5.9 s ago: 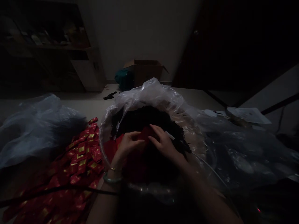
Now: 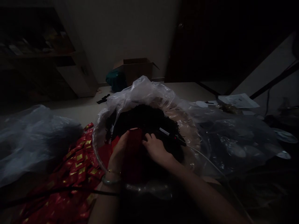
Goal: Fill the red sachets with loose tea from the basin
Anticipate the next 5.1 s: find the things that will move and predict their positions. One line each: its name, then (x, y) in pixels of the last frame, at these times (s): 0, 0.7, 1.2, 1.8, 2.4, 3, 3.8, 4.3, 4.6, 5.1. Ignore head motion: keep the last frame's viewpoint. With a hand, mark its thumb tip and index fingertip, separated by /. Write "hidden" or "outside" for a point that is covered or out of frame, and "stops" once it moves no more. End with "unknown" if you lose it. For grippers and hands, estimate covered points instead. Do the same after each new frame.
red sachet with gold label: (135, 139) (137, 142) (133, 145) (141, 146) (139, 145) (139, 144) (147, 143) (148, 144) (148, 147) (147, 147)
handful of dark loose tea: hidden (157, 127) (153, 128) (151, 131) (145, 134) hidden hidden hidden hidden hidden
left hand: (131, 130)/(136, 129) (136, 142)/(141, 134) (137, 139)/(137, 139) (149, 142)/(148, 143) (146, 143)/(145, 142) (139, 139)/(141, 140) (145, 136)/(148, 144) (154, 151)/(156, 144) (151, 141)/(153, 140) (146, 138)/(151, 140)
right hand: (146, 146)/(142, 144) (155, 127)/(157, 122) (157, 120)/(154, 121) (155, 120)/(152, 121) (148, 130)/(140, 127) (142, 145)/(137, 133) (150, 141)/(148, 141) (147, 138)/(149, 143) (147, 137)/(146, 139) (147, 137)/(148, 143)

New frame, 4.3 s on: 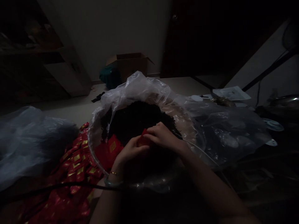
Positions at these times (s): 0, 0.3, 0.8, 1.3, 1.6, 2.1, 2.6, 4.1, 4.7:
red sachet with gold label: (144, 141) (144, 143) (144, 144) (142, 143) (142, 142) (138, 143) (140, 147) stops
left hand: (151, 147)/(152, 141) (147, 137)/(150, 136) (143, 135)/(148, 137) (142, 135)/(144, 135) (139, 132)/(142, 134) (134, 130)/(135, 131) (139, 132)/(140, 136) (149, 143)/(149, 138) (132, 127)/(148, 139)
right hand: (144, 135)/(145, 140) (143, 134)/(143, 136) (144, 134)/(145, 140) (144, 138)/(145, 141) (141, 136)/(143, 134) (140, 131)/(141, 130) (140, 134)/(142, 135) (143, 136)/(142, 136) (145, 131)/(143, 130)

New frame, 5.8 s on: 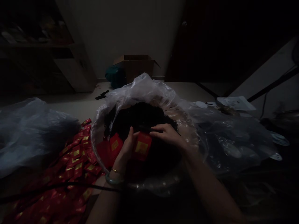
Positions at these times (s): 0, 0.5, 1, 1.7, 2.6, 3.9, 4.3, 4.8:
red sachet with gold label: (142, 146) (146, 138) (148, 136) (140, 139) (146, 145) hidden hidden hidden
red sachet with gold label: (114, 145) (114, 145) (114, 145) (114, 145) (114, 145) hidden (135, 134) (143, 143)
black corded handheld heat sealer: (151, 130) (157, 127) (158, 127) (170, 128) hidden (171, 132) stops
right hand: (150, 133)/(148, 131) (154, 129)/(152, 127) (156, 130)/(153, 129) (164, 129)/(165, 129) (148, 133)/(150, 135) (144, 130)/(141, 130) (140, 132)/(136, 121) (144, 130)/(144, 134)

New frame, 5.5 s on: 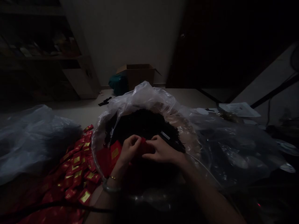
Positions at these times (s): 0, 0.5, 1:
left hand: (143, 139)/(143, 142) (144, 142)/(145, 145) (150, 148)/(151, 151)
right hand: (143, 155)/(146, 152) (144, 154)/(151, 160) (144, 159)/(147, 165)

